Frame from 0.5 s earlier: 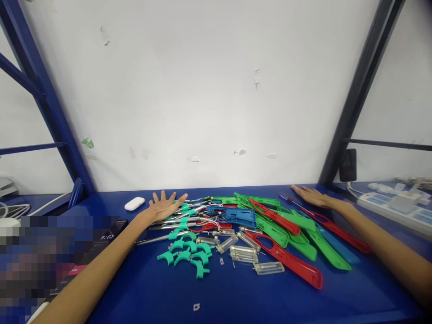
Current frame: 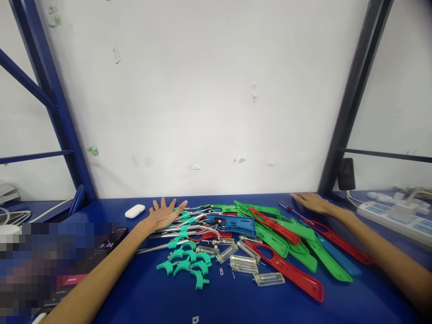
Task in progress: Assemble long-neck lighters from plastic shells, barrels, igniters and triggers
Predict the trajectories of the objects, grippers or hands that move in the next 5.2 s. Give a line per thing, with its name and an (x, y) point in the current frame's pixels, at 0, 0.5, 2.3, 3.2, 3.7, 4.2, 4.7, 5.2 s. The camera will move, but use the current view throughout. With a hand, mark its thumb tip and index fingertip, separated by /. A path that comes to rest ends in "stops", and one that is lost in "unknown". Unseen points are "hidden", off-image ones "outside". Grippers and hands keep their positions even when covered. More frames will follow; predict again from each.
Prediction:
red lighter shell half: (275, 226) (275, 226) (281, 226) hidden hidden hidden (257, 300) (257, 300)
small purple-handled screwdriver: (288, 208) (288, 208) (271, 208) hidden hidden hidden (257, 252) (256, 264)
left hand: (178, 211)/(173, 203) (182, 201)/(178, 193) (183, 206)/(183, 196) (184, 224)/(184, 216) (188, 231)/(188, 223) (192, 219)/(191, 211) (195, 215)/(194, 207) (194, 223)/(192, 214)

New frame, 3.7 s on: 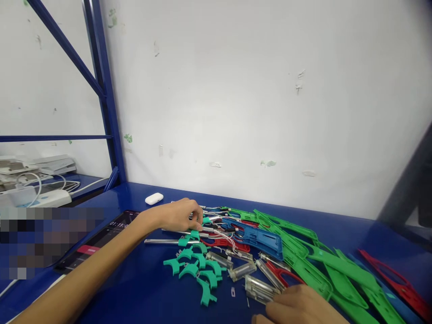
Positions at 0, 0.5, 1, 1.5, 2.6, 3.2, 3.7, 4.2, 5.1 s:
small purple-handled screwdriver: hidden hidden (281, 279) (278, 295) (276, 278) (311, 219) (338, 215) (378, 231) (374, 248)
left hand: (200, 230)/(202, 221) (206, 218)/(206, 209) (209, 215)/(209, 206) (207, 223)/(207, 213) (213, 230)/(212, 219) (213, 231)/(212, 220) (215, 231)/(212, 223) (218, 235)/(214, 228) (221, 252)/(214, 246)

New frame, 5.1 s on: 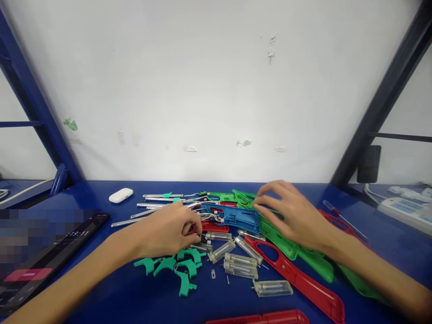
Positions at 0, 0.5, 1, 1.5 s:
metal barrel with teal piece and wired igniter: hidden (179, 215) (177, 199) (185, 202)
left hand: (201, 239)/(193, 234) (187, 221)/(184, 213) (187, 203)/(185, 198) (199, 208)/(198, 200)
right hand: (259, 206)/(253, 206) (257, 214)/(252, 216) (261, 213)/(256, 214) (240, 238)/(235, 223)

